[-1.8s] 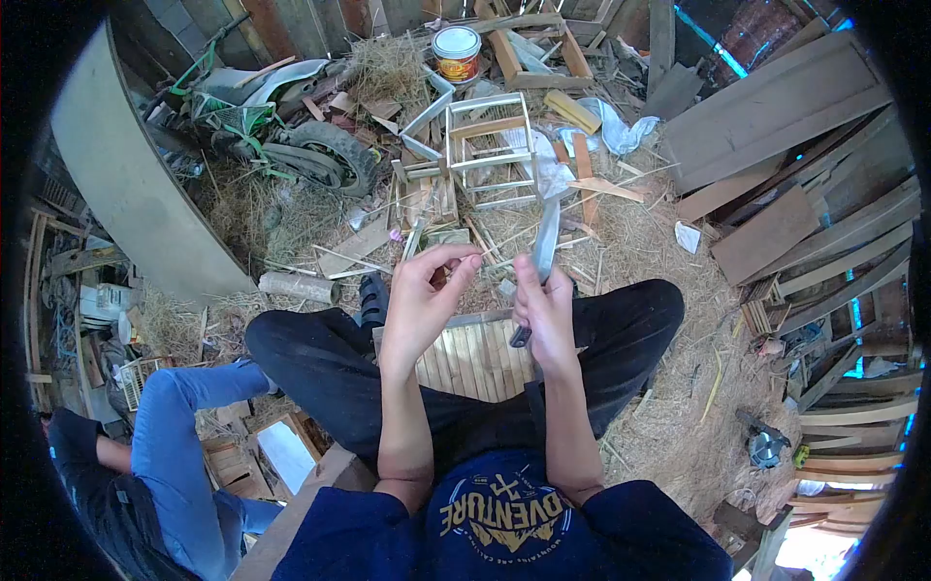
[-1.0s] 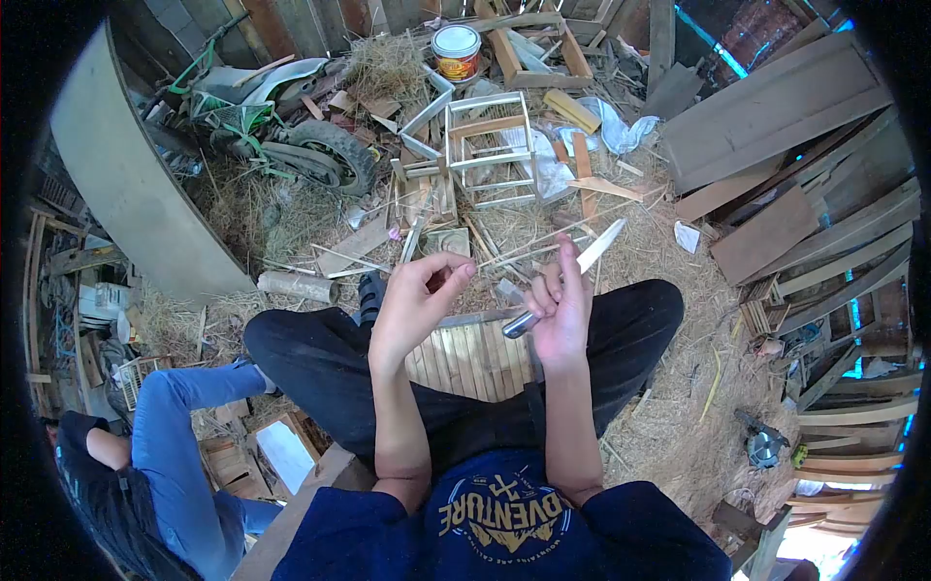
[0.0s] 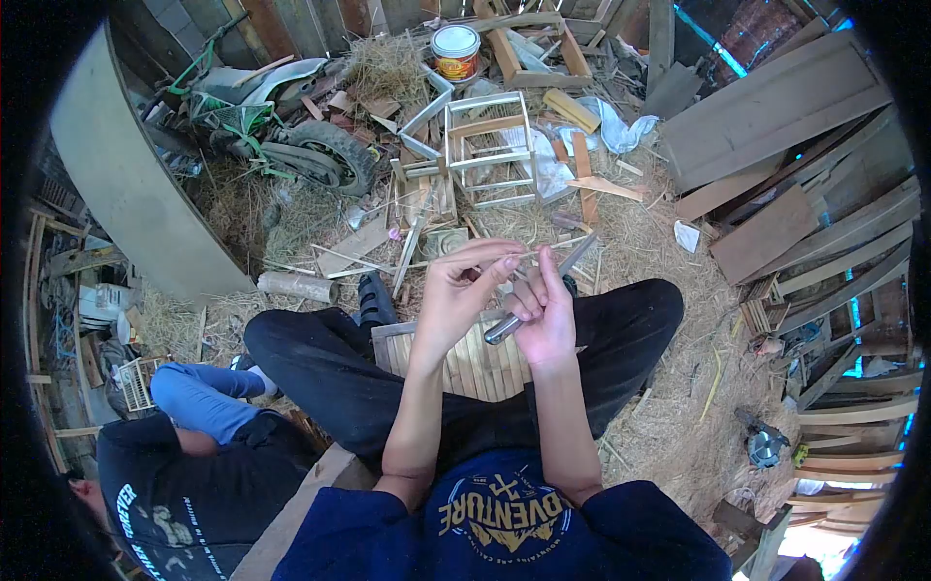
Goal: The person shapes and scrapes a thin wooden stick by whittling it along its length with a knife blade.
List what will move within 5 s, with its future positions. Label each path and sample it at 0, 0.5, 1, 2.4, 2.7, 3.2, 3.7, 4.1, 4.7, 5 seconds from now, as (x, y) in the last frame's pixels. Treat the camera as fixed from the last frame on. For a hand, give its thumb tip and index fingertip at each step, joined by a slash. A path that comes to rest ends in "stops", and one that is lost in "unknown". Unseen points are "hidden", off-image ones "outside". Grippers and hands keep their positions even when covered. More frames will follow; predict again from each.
steel knife with dark handle: (550, 280) (515, 289) (531, 275) (515, 286) (517, 285) (589, 248) (510, 289) (541, 284) (562, 277) (638, 252)
thin wooden stick: (509, 256) (388, 183) (470, 181) (560, 224) (561, 226) (535, 221) (554, 233) (569, 235) (551, 246) (533, 265)
left hand: (511, 263)/(516, 251) (431, 230)/(439, 227) (466, 236)/(476, 237) (498, 290)/(512, 268) (500, 290)/(515, 270) (498, 271)/(507, 258) (497, 295)/(509, 267) (501, 306)/(515, 289) (492, 300)/(504, 290) (465, 313)/(479, 299)
right hand: (550, 252)/(534, 255) (495, 282)/(492, 305) (547, 254)/(510, 255) (503, 299)/(518, 269) (510, 293)/(524, 266) (586, 260)/(591, 241) (489, 313)/(509, 264) (518, 308)/(538, 265) (541, 292)/(562, 262) (635, 254)/(639, 242)

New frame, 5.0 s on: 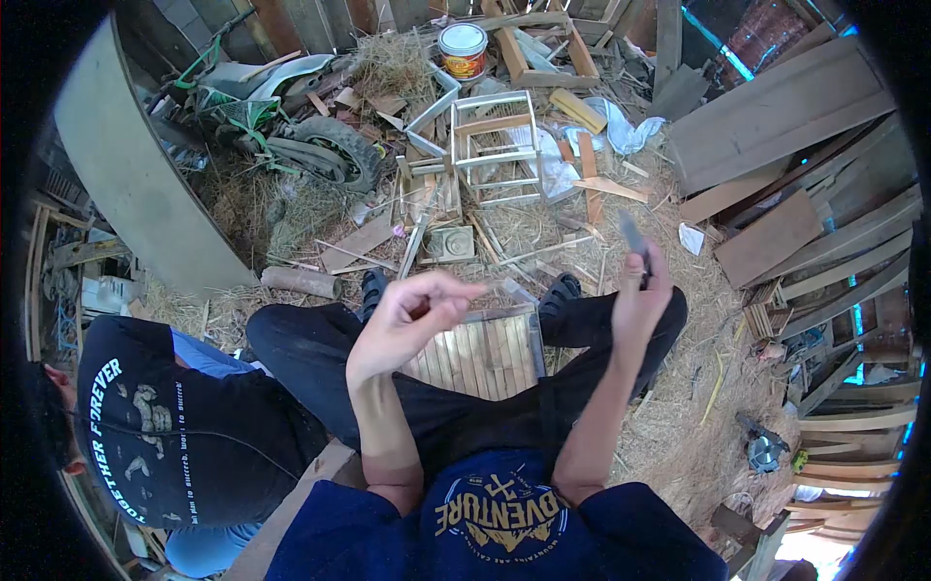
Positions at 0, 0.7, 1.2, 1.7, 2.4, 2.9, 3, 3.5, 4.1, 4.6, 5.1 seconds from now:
steel knife with dark handle: (639, 248) (514, 264) (512, 269) (523, 283) (595, 245) (568, 264) (572, 263) (586, 254) (506, 268) (516, 275) (509, 280)
thin wooden stick: (532, 257) (546, 217) (554, 222) (582, 235) (550, 222) (564, 226) (567, 224) (577, 224) (564, 210) (580, 214) (569, 220)
left hand: (463, 303)/(477, 290) (487, 270)/(497, 247) (493, 275)/(507, 250) (501, 299)/(522, 263) (498, 275)/(510, 253) (510, 275)/(521, 263) (508, 273)/(518, 264) (503, 277)/(514, 259) (490, 279)/(506, 248) (498, 292)/(514, 257) (496, 289)/(515, 256)
right hand: (635, 251)/(640, 239) (497, 280)/(514, 246) (491, 288)/(508, 252) (500, 310)/(518, 253) (587, 254)/(595, 234) (531, 258)/(530, 253) (538, 254)/(533, 251) (555, 244)/(550, 238) (490, 285)/(502, 237) (489, 302)/(512, 244) (482, 307)/(510, 237)

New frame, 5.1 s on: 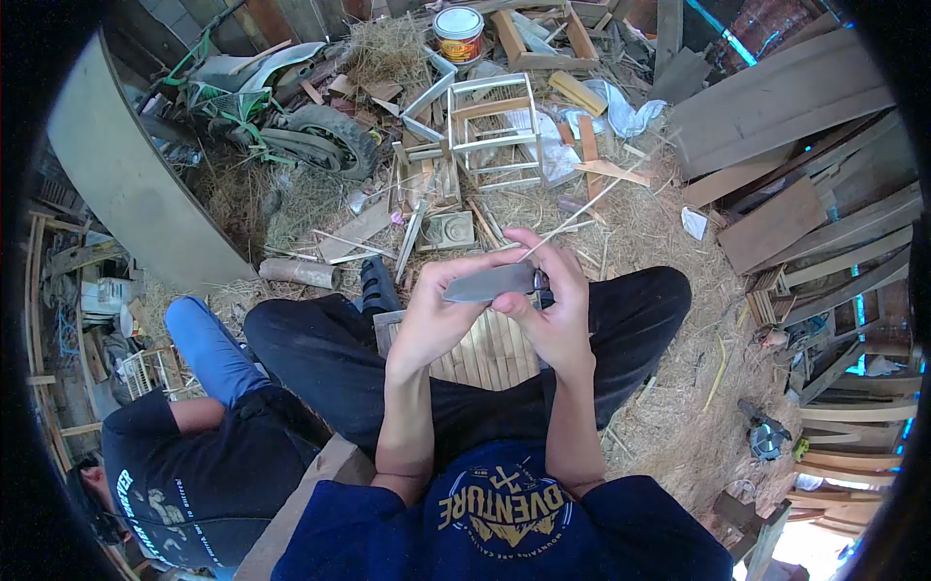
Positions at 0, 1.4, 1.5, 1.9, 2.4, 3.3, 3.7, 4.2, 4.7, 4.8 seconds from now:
steel knife with dark handle: (514, 280) (553, 271) (560, 270) (619, 249) (510, 273) (535, 266) (516, 270) (520, 280) (525, 288) (525, 288)
thin wooden stick: (576, 215) (594, 212) (597, 213) (558, 222) (569, 211) (587, 211) (568, 212) (572, 222) (587, 233) (587, 233)
left hand: (500, 290)/(519, 253) (502, 294)/(519, 271) (511, 288)/(528, 271) (476, 280)/(492, 260) (489, 281)/(512, 253) (498, 279)/(507, 260) (493, 276)/(504, 257) (499, 290)/(512, 261) (504, 299)/(527, 266) (505, 300)/(526, 267)
right hand: (486, 310)/(514, 233) (521, 293)/(552, 246) (527, 291)/(558, 242) (596, 255)/(612, 233) (483, 299)/(508, 243) (515, 283)/(524, 257) (497, 288)/(506, 239) (492, 303)/(513, 239) (497, 311)/(521, 260) (498, 311)/(523, 266)

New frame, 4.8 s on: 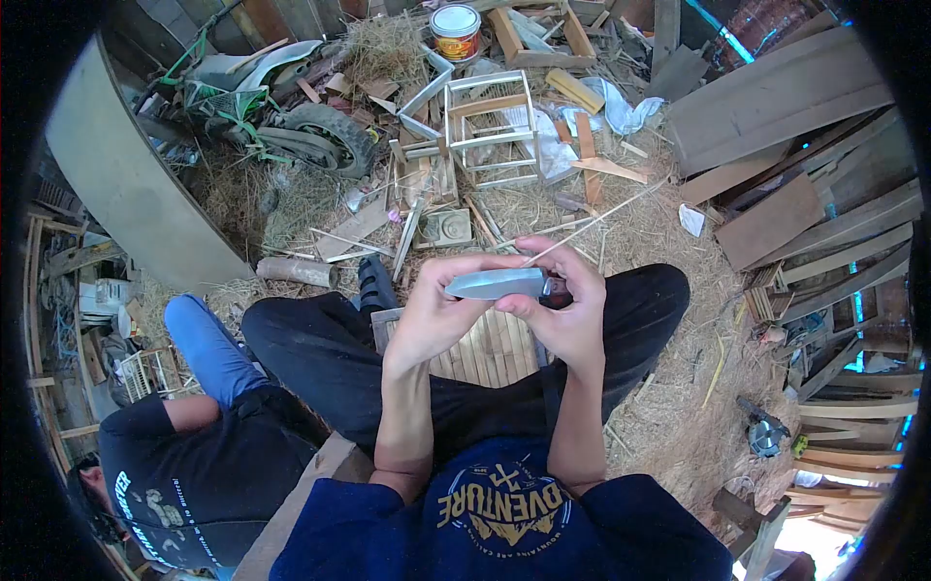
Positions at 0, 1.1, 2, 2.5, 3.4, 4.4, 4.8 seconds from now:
steel knife with dark handle: (522, 283) (662, 238) (507, 271) (523, 280) (584, 254) (524, 265) (520, 266)
thin wooden stick: (585, 228) (539, 248) (549, 211) (584, 227) (565, 237) (548, 196) (561, 218)
left hand: (503, 296)/(524, 262) (464, 297)/(477, 279) (476, 279)/(493, 255) (494, 290)/(516, 261) (509, 283)/(522, 266) (491, 257)/(505, 226) (502, 272)/(519, 240)
right hand: (496, 307)/(521, 261) (644, 240)/(657, 234) (477, 292)/(502, 258) (493, 303)/(524, 268) (568, 258)/(590, 246) (496, 282)/(522, 257) (493, 282)/(521, 259)

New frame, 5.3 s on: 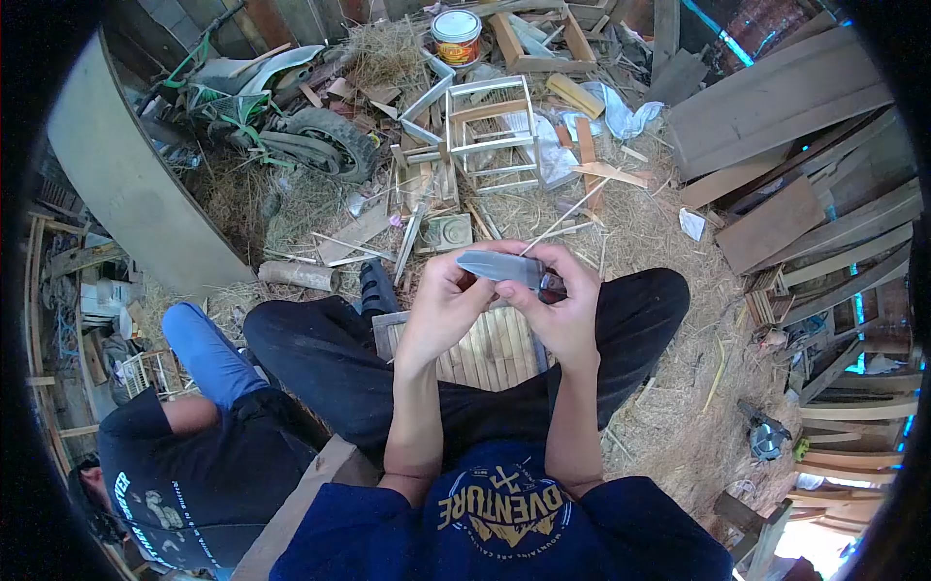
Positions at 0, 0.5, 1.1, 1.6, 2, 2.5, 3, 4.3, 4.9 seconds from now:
steel knife with dark handle: (522, 270) (530, 282) (642, 245) (548, 268) (608, 287) (689, 300) (732, 299) (731, 260) (780, 327)
thin wooden stick: (557, 222) (582, 235) (553, 242) (578, 217) (641, 240) (708, 275) (710, 241) hidden hidden
left hand: (504, 276)/(520, 247) (508, 290)/(527, 259) (497, 279)/(509, 261) (526, 272)/(536, 246) (578, 294)/(596, 267) (674, 307)/(679, 302) (686, 263)/(694, 255) (720, 255)/(725, 255) (761, 315)/(777, 299)
right hand: (495, 288)/(524, 256) (501, 300)/(536, 248) (627, 246)/(639, 244) (525, 284)/(546, 262) (586, 305)/(608, 274) (675, 304)/(695, 287) (728, 298)/(729, 300) (722, 279)/(745, 254) (765, 339)/(793, 320)

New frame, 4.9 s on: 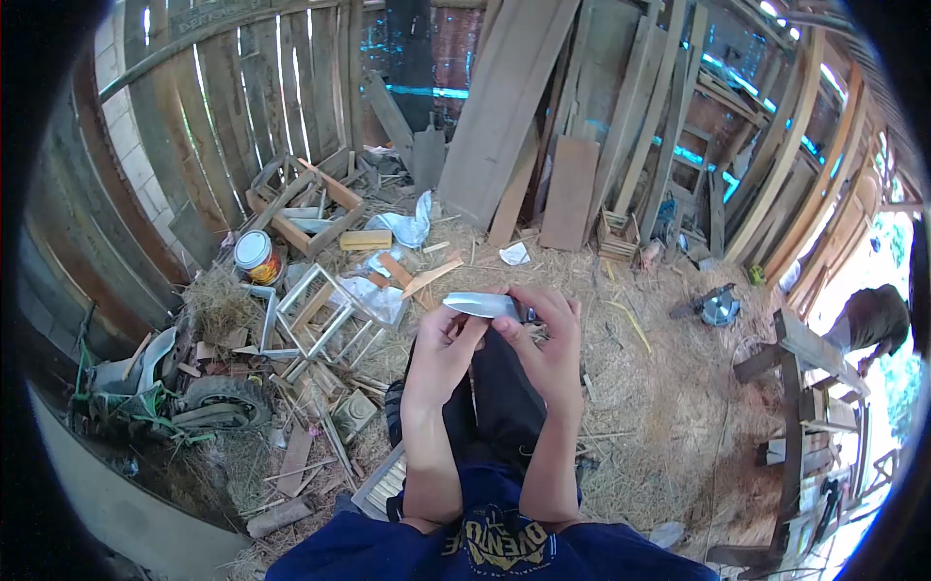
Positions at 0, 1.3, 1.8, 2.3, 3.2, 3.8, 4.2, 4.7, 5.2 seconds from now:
steel knife with dark handle: (499, 306) (541, 306) (550, 311) (556, 308) (621, 301) (519, 328) (524, 335) (615, 311) (536, 333)
left hand: (486, 312)/(496, 290) (515, 313)/(524, 313) (523, 320)/(532, 324) (524, 323)/(534, 316) (494, 318)/(503, 297) (511, 332)/(524, 305) (512, 338)/(528, 313) (521, 332)/(532, 316) (490, 319)/(492, 311)
right hand: (492, 324)/(510, 292) (529, 322)/(554, 293) (540, 322)/(563, 297) (547, 321)/(568, 297) (610, 311)/(624, 298) (513, 347)/(530, 317) (515, 352)/(537, 322) (597, 318)/(610, 305) (536, 340)/(539, 343)

